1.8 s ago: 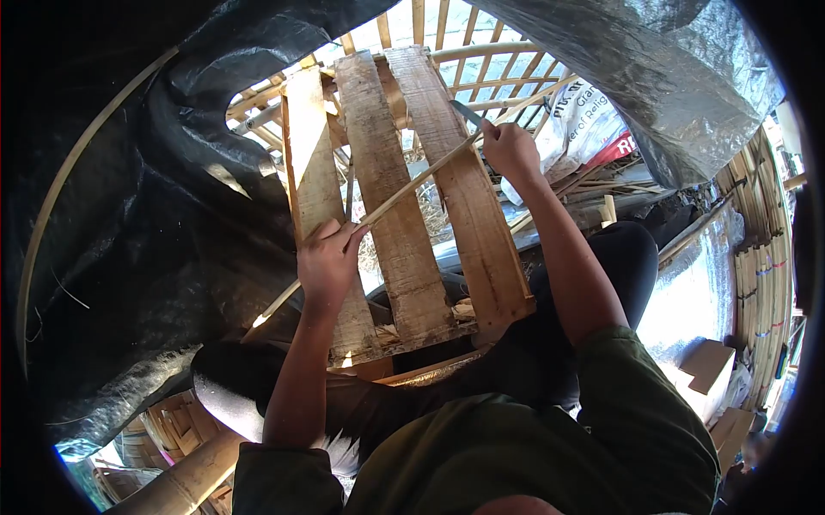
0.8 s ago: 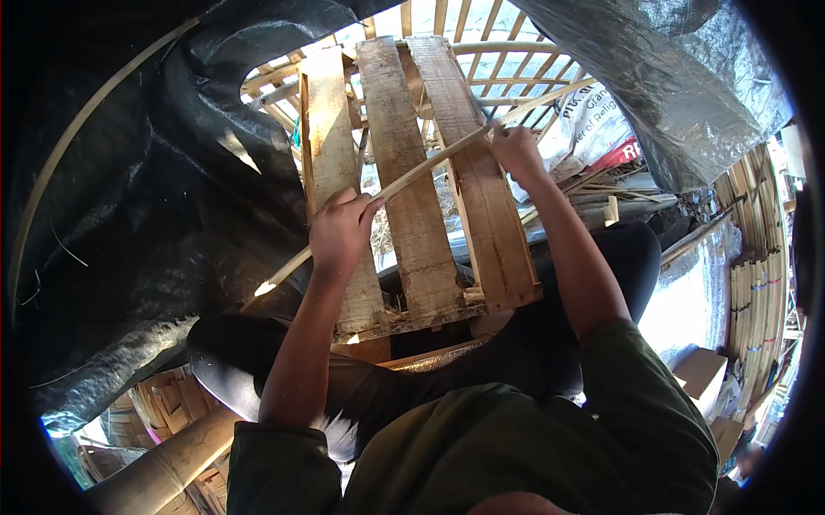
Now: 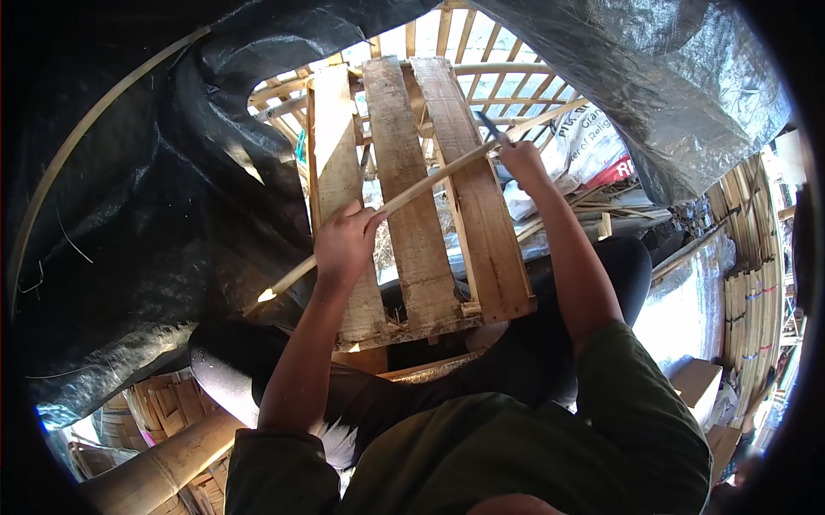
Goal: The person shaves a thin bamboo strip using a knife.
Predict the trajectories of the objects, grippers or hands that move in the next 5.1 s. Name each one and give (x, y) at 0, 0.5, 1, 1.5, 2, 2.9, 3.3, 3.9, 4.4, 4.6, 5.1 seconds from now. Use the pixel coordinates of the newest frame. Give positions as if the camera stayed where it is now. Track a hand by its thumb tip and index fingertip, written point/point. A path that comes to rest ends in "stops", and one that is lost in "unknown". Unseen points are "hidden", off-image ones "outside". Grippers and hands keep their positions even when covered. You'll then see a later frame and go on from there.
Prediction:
thin bamboo strip: (415, 191) (414, 192) (419, 189) (413, 192) (404, 200) (394, 204) (401, 200) (439, 196) (456, 202) (459, 201) (444, 194)
knife with pink handle: (498, 134) (507, 135) (491, 141) (459, 156) (463, 155) (411, 186) (419, 182) (482, 164) (489, 167) (473, 170) (463, 157)
left hand: (386, 215)/(373, 216) (385, 216)/(373, 216) (389, 216)/(376, 215) (389, 215)/(373, 218) (388, 217)/(374, 222) (386, 218)/(375, 219) (388, 216)/(374, 218) (422, 214)/(406, 217) (437, 214)/(425, 214) (420, 225)/(405, 230) (386, 250)/(383, 243)
right hand: (503, 134)/(506, 159) (499, 136)/(504, 163) (484, 140)/(496, 162) (462, 154)/(475, 174) (453, 155)/(473, 178) (423, 179)/(447, 194) (420, 182)/(438, 199) (470, 173)/(495, 198) (489, 175)/(508, 186) (470, 178)/(488, 195) (458, 173)/(473, 187)

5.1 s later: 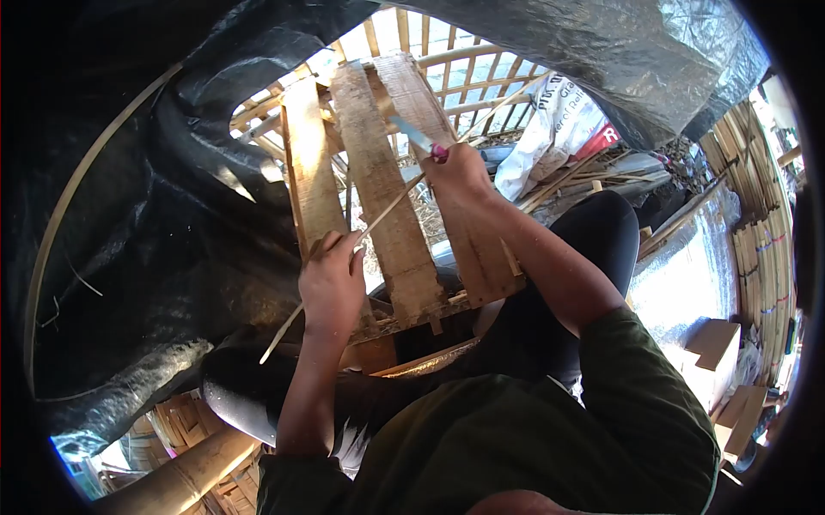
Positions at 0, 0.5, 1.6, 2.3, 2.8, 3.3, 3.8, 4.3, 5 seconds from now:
thin bamboo strip: (412, 184) (416, 179) (443, 146) (453, 152) (454, 153) (453, 153) (443, 159) (451, 152) (452, 155)
knife with pink handle: (429, 145) (460, 122) (482, 109) (461, 139) (485, 126) (491, 125) (455, 150) (466, 139) (437, 161)
left hand: (360, 246)/(356, 240) (331, 277)/(329, 260) (369, 229)/(354, 229) (373, 224)/(363, 226) (373, 220)/(365, 224) (373, 220)/(365, 222) (371, 220)/(360, 227) (373, 221)/(365, 223) (374, 222)/(369, 219)
right hand: (426, 162)/(445, 174) (453, 140)/(464, 154) (483, 112)/(498, 128) (466, 134)/(478, 154) (480, 128)/(496, 146) (482, 126)/(498, 146) (458, 144)/(480, 161) (462, 136)/(482, 157) (449, 153)/(463, 167)

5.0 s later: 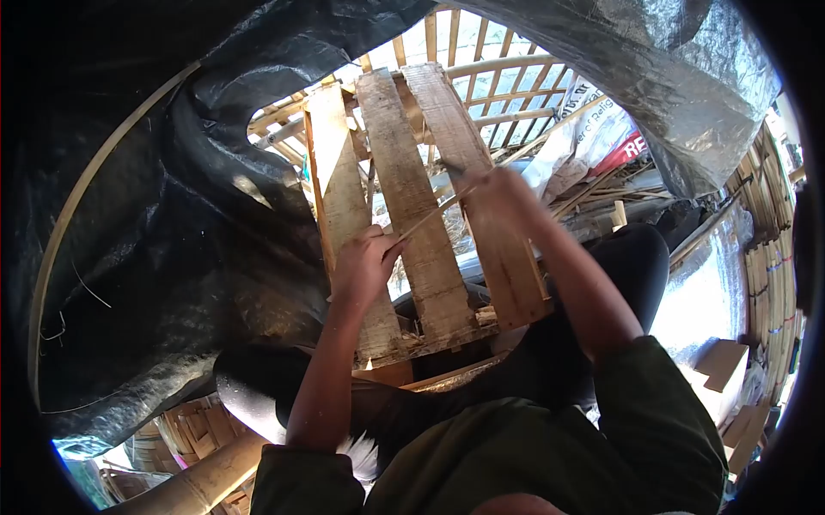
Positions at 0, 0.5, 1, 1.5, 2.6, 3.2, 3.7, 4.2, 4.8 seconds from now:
knife with pink handle: (469, 180) (488, 163) (461, 183) (511, 160) (544, 149) (492, 167) (495, 162) (487, 170) (480, 168)
right hand: (482, 174)/(494, 188) (482, 171)/(495, 189) (474, 179)/(495, 197) (502, 161)/(520, 175) (542, 149)/(552, 166) (500, 171)/(506, 185) (500, 161)/(514, 176) (489, 173)/(507, 195) (473, 176)/(498, 193)

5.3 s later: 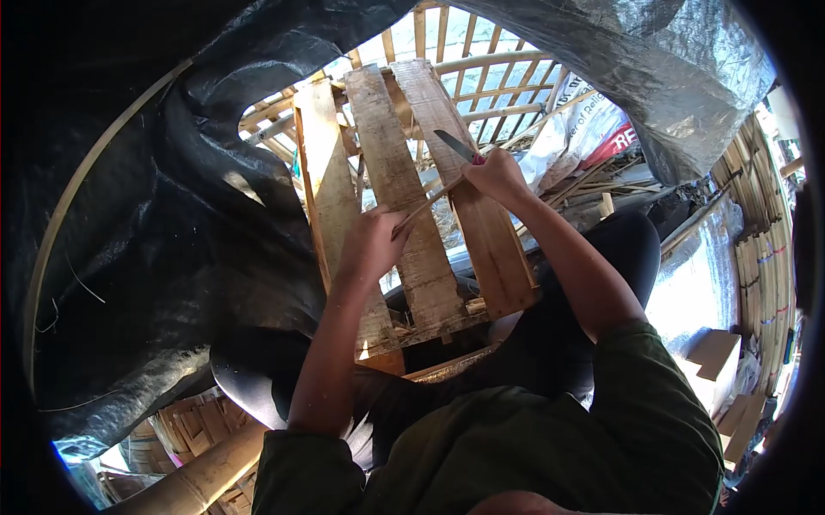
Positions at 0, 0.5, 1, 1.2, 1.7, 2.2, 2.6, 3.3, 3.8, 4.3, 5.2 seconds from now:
knife with pink handle: (468, 154) (469, 152) (487, 153) (497, 147) (498, 151) (498, 153) (494, 157) (496, 154) (495, 159) (439, 192) (446, 184)
left hand: (410, 224)/(404, 221) (384, 243)/(382, 235) (390, 245)/(384, 237) (387, 240)/(382, 234) (388, 240)/(388, 238) (385, 239)/(384, 239) (385, 237)/(383, 238) (388, 241)/(385, 237) (389, 240)/(386, 230) (389, 239)/(386, 239) (392, 237)/(383, 214)
right hand: (469, 168)/(483, 176) (466, 170)/(485, 178) (496, 156)/(504, 164) (499, 152)/(506, 165) (502, 156)/(507, 175) (501, 158)/(504, 181) (493, 165)/(502, 189) (486, 165)/(496, 187) (498, 164)/(502, 183) (457, 193)/(469, 219) (450, 208)/(458, 212)

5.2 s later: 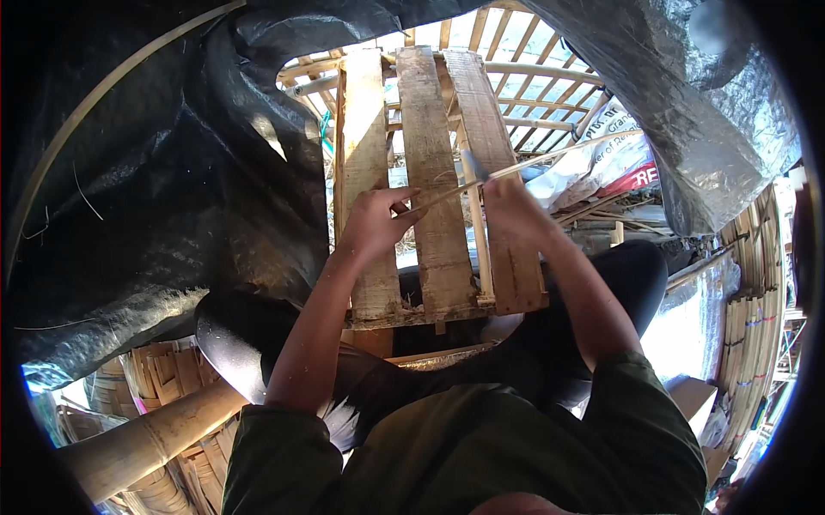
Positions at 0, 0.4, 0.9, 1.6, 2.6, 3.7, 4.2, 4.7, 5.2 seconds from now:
thin bamboo strip: (505, 171) (501, 175) (490, 180) (470, 189) (475, 186) (472, 187) (475, 188) (487, 178) (489, 177)
knife with pink handle: (481, 175) (501, 168) (464, 186) (451, 198) (415, 176) (416, 138) (460, 136) (489, 159) (481, 165)
left hand: (421, 213)/(416, 188) (398, 223)/(397, 203) (370, 237)/(363, 235) (367, 241)/(361, 236) (369, 239)/(360, 236) (370, 241)/(363, 235) (370, 241)/(362, 238) (368, 232)/(361, 227) (401, 215)/(377, 217)
right hand: (481, 199)/(486, 204) (505, 173)/(508, 197) (466, 193)/(474, 200) (444, 215)/(456, 217) (400, 199)/(414, 202) (399, 163)/(416, 174) (466, 141)/(473, 159) (499, 164)/(508, 168) (489, 170)/(495, 170)

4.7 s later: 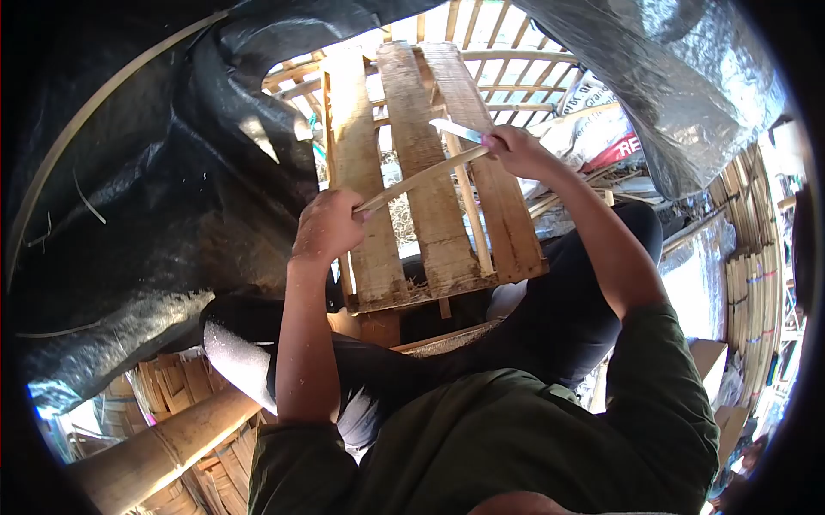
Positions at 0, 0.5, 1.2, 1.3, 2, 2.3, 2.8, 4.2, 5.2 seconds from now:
knife with pink handle: (474, 136) (467, 141) (515, 121) (521, 122) (513, 128) (499, 134) (524, 126) (495, 137) (491, 138)
left hand: (366, 213)/(359, 210) (397, 193)/(374, 197) (422, 184)/(410, 186) stops
right hand: (484, 139)/(493, 144) (476, 144)/(481, 145) (519, 125)/(522, 132) (526, 123)/(531, 141) (517, 125)/(522, 141) (506, 131)/(513, 149) (526, 128)/(526, 148) (505, 133)/(512, 155) (499, 135)/(508, 150)

